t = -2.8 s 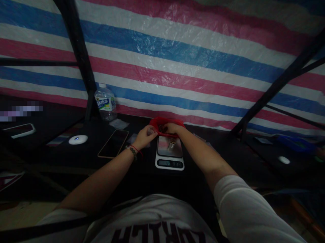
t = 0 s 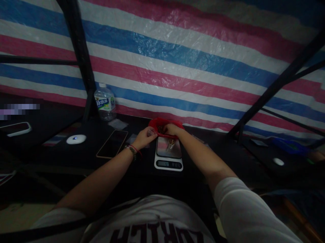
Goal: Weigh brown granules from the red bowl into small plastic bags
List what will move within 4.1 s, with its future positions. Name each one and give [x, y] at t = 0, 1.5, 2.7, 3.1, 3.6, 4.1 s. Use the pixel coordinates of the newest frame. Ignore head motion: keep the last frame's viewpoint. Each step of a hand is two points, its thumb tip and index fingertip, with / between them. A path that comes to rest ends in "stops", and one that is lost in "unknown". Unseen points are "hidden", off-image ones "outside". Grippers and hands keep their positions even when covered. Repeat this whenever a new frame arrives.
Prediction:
right hand: [166, 134]/[163, 133] [174, 141]/[169, 140] [165, 133]/[163, 132] [167, 130]/[165, 130] [185, 132]/[179, 127] [171, 147]/[172, 137]

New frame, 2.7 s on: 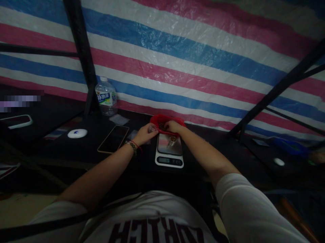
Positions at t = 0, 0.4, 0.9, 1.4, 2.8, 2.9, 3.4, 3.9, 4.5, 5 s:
small clear zip bag: [152, 129] [152, 130] [152, 130] [154, 130] [167, 141] [167, 141] [157, 139] [165, 153] [179, 144] [178, 144]
left hand: [158, 132]/[156, 129] [158, 132]/[156, 129] [158, 132]/[156, 129] [159, 133]/[158, 129] [174, 147]/[172, 137] [174, 146]/[172, 137] [158, 125]/[167, 130] [170, 137]/[178, 149] [179, 150]/[179, 143] [174, 137]/[173, 136]
right hand: [167, 130]/[164, 129] [168, 128]/[166, 127] [186, 130]/[180, 124] [172, 144]/[173, 134] [176, 143]/[173, 132] [177, 143]/[174, 131] [174, 146]/[171, 134] [174, 149]/[174, 150] [184, 139]/[183, 133] [184, 140]/[183, 140]

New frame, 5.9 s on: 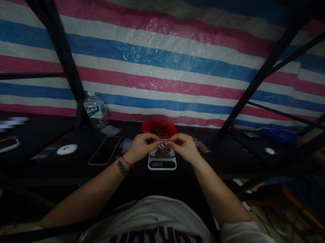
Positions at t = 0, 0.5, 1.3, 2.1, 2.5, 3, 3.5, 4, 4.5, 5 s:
small clear zip bag: [163, 148] [163, 149] [164, 145] [186, 147] [186, 146] [193, 148] stops
small clear zip bag: hidden hidden hidden [137, 146] [137, 145] [156, 146] [161, 135] [162, 144] [162, 145] [157, 142]
left hand: [161, 142]/[160, 142] [162, 145]/[163, 146] [158, 138]/[158, 139] [136, 154]/[141, 139] [140, 151]/[142, 140] [157, 156]/[163, 136] [160, 145]/[161, 135] [165, 154]/[161, 155] [163, 152]/[159, 159] [159, 147]/[156, 155]
right hand: [168, 143]/[169, 143] [165, 146]/[165, 146] [169, 141]/[172, 142] [184, 143]/[184, 144] [187, 140]/[184, 140] [162, 147]/[165, 156] [167, 140]/[167, 147] [160, 148]/[164, 152] [162, 151]/[166, 157] [168, 146]/[161, 146]

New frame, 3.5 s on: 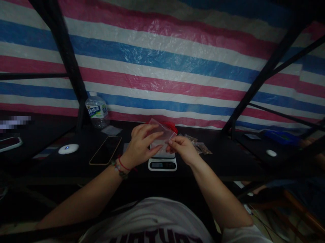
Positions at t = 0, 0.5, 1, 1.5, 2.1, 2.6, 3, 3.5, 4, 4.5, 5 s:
small clear cup: hidden hidden hidden hidden hidden [164, 146] [165, 146] [165, 146] [165, 146] [165, 145] [155, 133]
small clear zip bag: [161, 136] [162, 145] [162, 146] [157, 142] [157, 152] [139, 149] [128, 147] stops
left hand: [161, 145]/[162, 135] [165, 154]/[162, 156] [163, 152]/[159, 159] [160, 148]/[157, 155] [160, 160]/[164, 144] unknown
right hand: [168, 141]/[168, 147] [161, 148]/[164, 153] [162, 151]/[167, 158] [168, 146]/[161, 146] [158, 154]/[155, 149] [168, 146]/[166, 137] [164, 133]/[159, 132] [161, 139]/[158, 137] [159, 138]/[157, 135] [159, 136]/[156, 136] [161, 134]/[157, 134]

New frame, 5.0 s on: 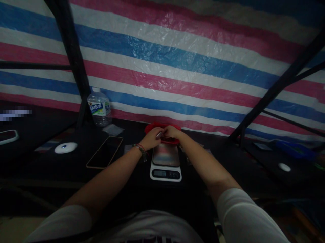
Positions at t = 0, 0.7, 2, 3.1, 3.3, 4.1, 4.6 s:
left hand: [160, 139]/[166, 132] [160, 135]/[160, 128] [158, 134]/[157, 131] [158, 136]/[159, 132] [158, 137]/[159, 133] [160, 137]/[160, 133] [159, 136]/[158, 130]
right hand: [165, 137]/[161, 136] [162, 139]/[160, 138] [160, 141]/[158, 139] [164, 140]/[162, 140] [164, 137]/[162, 138] [161, 132]/[157, 129] [165, 127]/[158, 125]

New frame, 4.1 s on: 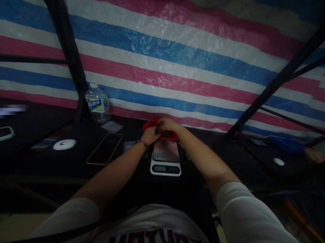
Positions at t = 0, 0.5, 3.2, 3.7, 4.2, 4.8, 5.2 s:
small clear cup: [157, 130] [156, 129] [165, 143] stops
left hand: [160, 134]/[160, 130] [158, 133]/[158, 127] [158, 126]/[157, 125] [159, 127]/[157, 124] [156, 124]/[152, 125] [153, 143]/[156, 144] [159, 133]/[158, 134]
right hand: [161, 129]/[156, 125] [164, 123]/[157, 121] [169, 128]/[168, 128] [169, 126]/[168, 126] [176, 120]/[176, 116] [174, 142]/[170, 144] [168, 140]/[162, 142]

